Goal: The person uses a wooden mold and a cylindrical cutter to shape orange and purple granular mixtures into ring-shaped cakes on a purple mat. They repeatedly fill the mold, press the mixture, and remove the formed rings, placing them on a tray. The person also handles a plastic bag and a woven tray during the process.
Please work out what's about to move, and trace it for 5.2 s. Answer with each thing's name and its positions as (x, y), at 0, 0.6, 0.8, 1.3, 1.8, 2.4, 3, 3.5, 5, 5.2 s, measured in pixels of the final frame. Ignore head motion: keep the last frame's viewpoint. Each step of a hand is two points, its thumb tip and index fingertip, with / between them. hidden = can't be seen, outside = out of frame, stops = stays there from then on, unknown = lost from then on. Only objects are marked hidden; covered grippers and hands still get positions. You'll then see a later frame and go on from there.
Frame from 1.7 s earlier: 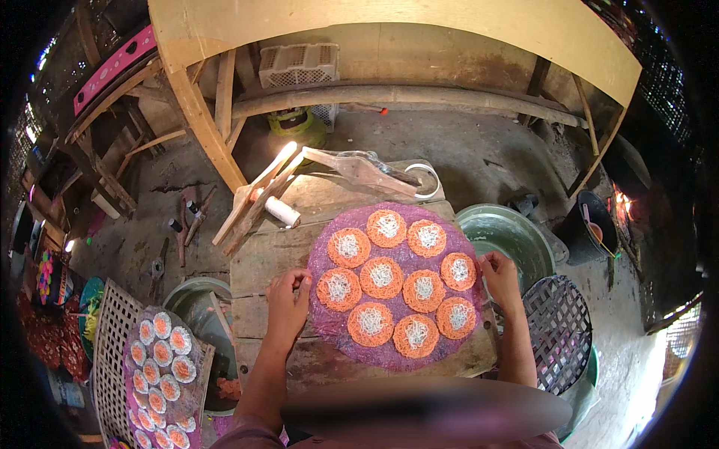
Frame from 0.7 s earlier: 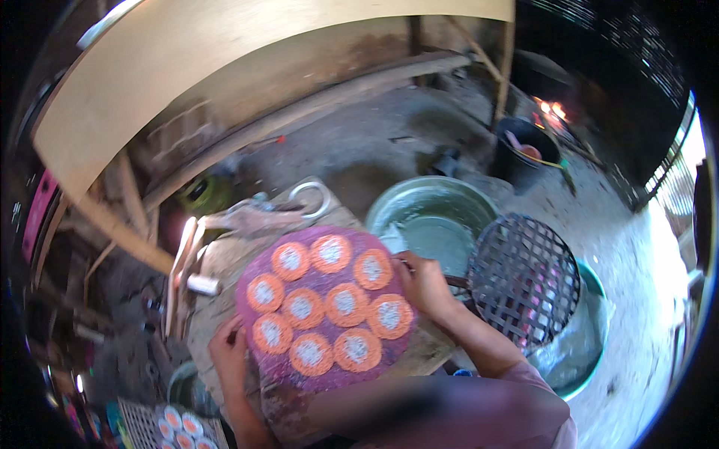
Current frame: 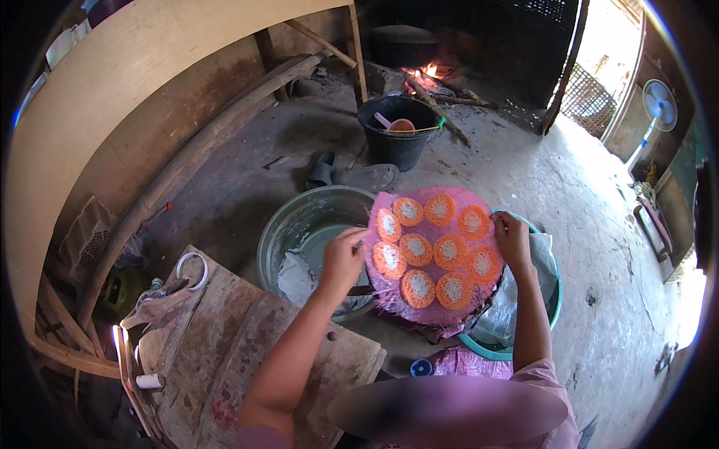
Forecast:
small blue cup: hidden (420, 368) (420, 368) (420, 368) (420, 368) (418, 331) (399, 298) stops
small blue cup: hidden hidden hidden (445, 372) (442, 365) (418, 329) (400, 223) (395, 213) stops
small blue cup: hidden hidden hidden hidden hidden (420, 326) (403, 219) (451, 196) (471, 219) (471, 219)
left hand: (362, 249)/(368, 232) (336, 272)/(336, 248) (317, 277)/(316, 258) (321, 276)/(319, 262) (322, 276)/(320, 267) (324, 277)/(322, 268) (326, 281)/(326, 273) (323, 276)/(323, 270) (260, 352)/(249, 334) (241, 394)/(222, 379)
right hand: (495, 218)/(493, 216) (475, 304)/(468, 300) (436, 371)/(425, 369) (468, 380)/(472, 372) (453, 363)/(454, 362) (428, 322)/(424, 316) (413, 227)/(411, 221) (456, 197)/(460, 195) (348, 421)/(348, 424) (307, 422)/(314, 420)

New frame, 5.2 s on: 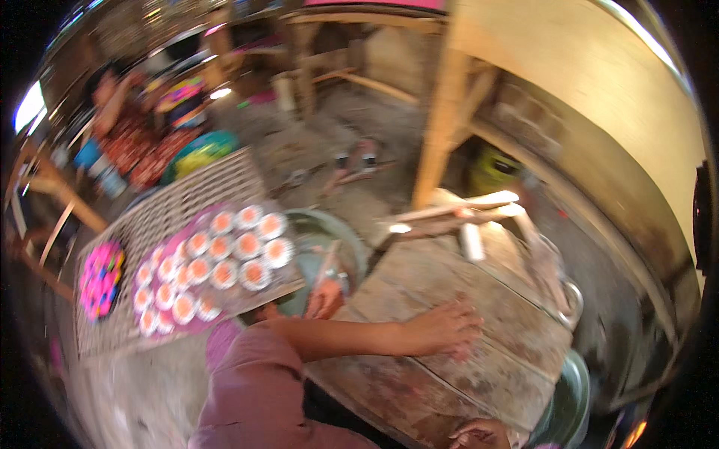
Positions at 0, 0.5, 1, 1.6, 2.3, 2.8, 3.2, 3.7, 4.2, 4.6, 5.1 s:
empty purple mesh mat: outside outside outside outside (597, 422) (498, 345) (481, 342) (472, 342) (471, 354) stops
white plastic ring: (568, 303) (568, 303) (568, 303) (568, 303) (568, 303) (568, 303) (568, 303) (568, 303) (603, 309) (450, 312) (448, 311)
left hand: (463, 352)/(481, 336) (453, 355)/(469, 344) (447, 314)/(455, 305) (440, 301)/(448, 289) (440, 320)/(454, 310) (442, 298)/(450, 281) (445, 333)/(463, 298) (442, 374)/(464, 335) (451, 381)/(472, 348) (426, 269)/(428, 249) (440, 439)/(458, 429)
right hand: (458, 438)/(450, 437) outside outside outside (550, 446)/(592, 408) (422, 404)/(444, 379) (461, 411)/(476, 390) (489, 345)/(504, 326) (587, 322)/(589, 318) (464, 348)/(457, 334) (493, 326)/(494, 319)

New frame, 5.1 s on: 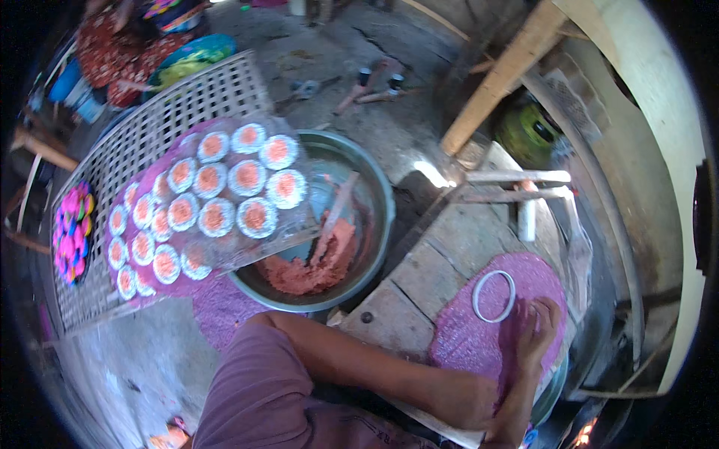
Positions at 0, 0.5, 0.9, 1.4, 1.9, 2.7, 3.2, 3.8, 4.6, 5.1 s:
wooden press half with white tube: (520, 195) (520, 195) (520, 195) (520, 195) (520, 195) (527, 272) (564, 309) (517, 269) (523, 291) (513, 285)
wooden press half with plunger: (519, 176) (519, 176) (519, 176) (519, 176) (519, 176) (552, 248) (607, 323) (542, 269) (546, 291) (539, 285)
left hand: (468, 427)/(485, 418) (462, 353)/(501, 316) (472, 328)/(500, 290) (456, 339)/(490, 304) (481, 369)/(510, 339) (426, 207)/(438, 165) (582, 102)/(597, 177) (475, 128)/(498, 164) (494, 165)/(509, 196) (498, 141)/(505, 175)
right hand: (525, 312)/(529, 307) (511, 297)/(521, 290) (513, 270)/(512, 264) (510, 284)/(508, 275) (535, 278)/(542, 263) (553, 308)/(587, 272) (599, 342)/(549, 342) (558, 281)/(530, 321) (562, 307)/(538, 350) (582, 306)/(529, 328)

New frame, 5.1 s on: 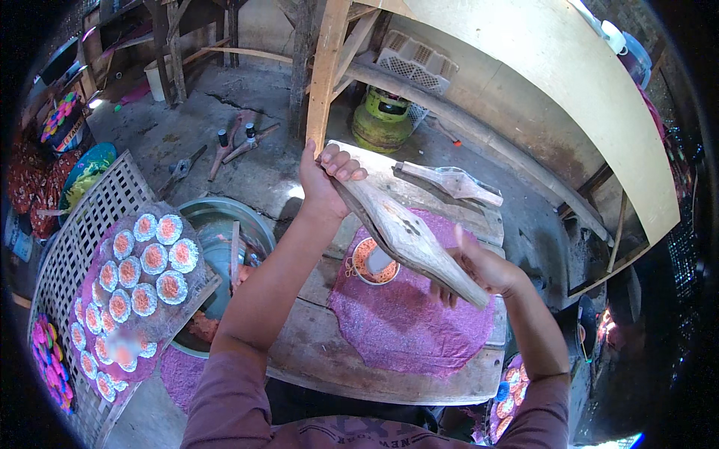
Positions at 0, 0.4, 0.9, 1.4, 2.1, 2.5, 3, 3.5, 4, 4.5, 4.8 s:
wooden press half with white tube: (390, 245) (400, 240) (383, 221) (342, 201) (325, 203) (325, 209) (323, 211) (449, 221) (490, 226) (479, 224) (482, 229)
wooden press half with plunger: (406, 231) (415, 224) (396, 201) (380, 180) (353, 181) (359, 185) (358, 185) (470, 213) (503, 227) (500, 229) (496, 228)
left hand: (310, 139)/(321, 162) (313, 144)/(322, 164) (277, 119)/(289, 144) (177, 81)/(199, 121) (155, 86)/(176, 132) (143, 92)/(171, 129) (143, 90)/(170, 130) (380, 90)/(403, 95) (485, 244)/(497, 209) (467, 203)/(465, 166) (478, 247)/(489, 217)
right hand: (457, 224)/(425, 272) (434, 236)/(396, 261) (396, 276)/(385, 265) (370, 273)/(361, 251) (375, 258)/(373, 253) (380, 275)/(363, 258) (400, 256)/(396, 236) (490, 251)/(443, 274) (495, 253)/(464, 268) (495, 251)/(462, 266) (493, 252)/(458, 268)

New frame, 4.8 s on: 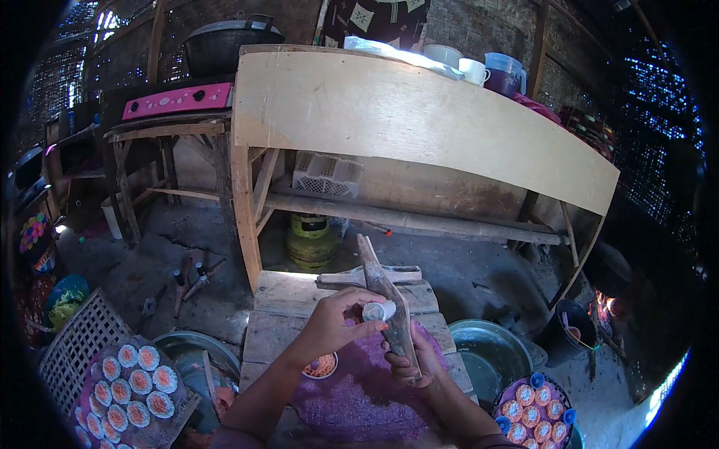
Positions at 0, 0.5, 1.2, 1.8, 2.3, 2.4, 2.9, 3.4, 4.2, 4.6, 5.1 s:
wooden press half with white tube: (390, 309) (391, 309) (391, 310) (387, 306) (327, 402) (335, 403) (331, 402) (190, 340) (116, 447) (137, 438) (138, 439)
wooden press half with plunger: (403, 303) (405, 306) (405, 306) (402, 298) (328, 385) (322, 390) (313, 360) (316, 287) outside outside outside
flat wooden spatula: (210, 378) (210, 378) (210, 378) (210, 378) (210, 378) (210, 378) hidden hidden (219, 378) (221, 396) (224, 395)
left hand: (379, 326)/(382, 299) (369, 313)/(379, 300) (366, 315)/(378, 303) (327, 273)/(329, 280) (342, 426)/(352, 401) (346, 427)/(356, 404) (350, 409)/(366, 397) (189, 348)/(194, 305) (119, 447)/(127, 437) (143, 435)/(155, 440) (146, 435)/(156, 439)
right hand: (416, 322)/(386, 346) (418, 321)/(388, 345) (420, 319)/(389, 347) (421, 321)/(391, 345) (372, 380)/(381, 377) (364, 365)/(371, 369) (301, 358)/(285, 322) (382, 218)/(385, 220) (222, 386)/(217, 383) (222, 382)/(224, 383) (237, 405)/(236, 401)

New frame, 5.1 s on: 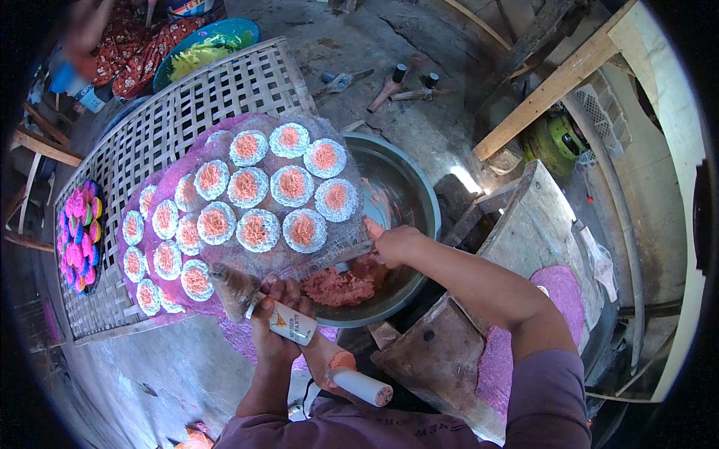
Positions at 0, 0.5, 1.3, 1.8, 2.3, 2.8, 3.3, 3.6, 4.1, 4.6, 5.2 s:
wooden press half with white tube: (245, 296) (225, 305) (145, 353) (502, 309) (560, 288) (550, 224) (569, 192) (630, 89) (647, 201) (484, 53) (549, 164)
wooden press half with plunger: (334, 368) (327, 370) (326, 310) (395, 297) (507, 264) (529, 268) (547, 272) (556, 273) (546, 356) (541, 242) (561, 239)
flat wooden spatula: (374, 233) (343, 284) (441, 320) (535, 318) (602, 319) (613, 284) (600, 291) (582, 309) (542, 325) (547, 307) (567, 298)
left hand: (268, 301)/(275, 299) (248, 307)/(259, 305) (179, 343)/(162, 308) (520, 318)/(524, 290) (545, 307)/(573, 268) (559, 238)/(561, 218) (574, 195)/(583, 172) (624, 125)/(612, 108) (635, 230)/(617, 236) (514, 67)/(505, 102) (575, 173)/(570, 142)
right hand: (388, 260)/(385, 251) (367, 282)/(368, 283) (519, 328)/(500, 311) (581, 360)/(561, 352) (610, 346)/(617, 326) (599, 339)/(612, 318) (586, 352)/(588, 328) (582, 363)/(589, 340) (577, 356)/(587, 342) (561, 360)/(570, 336) (575, 356)/(587, 332)

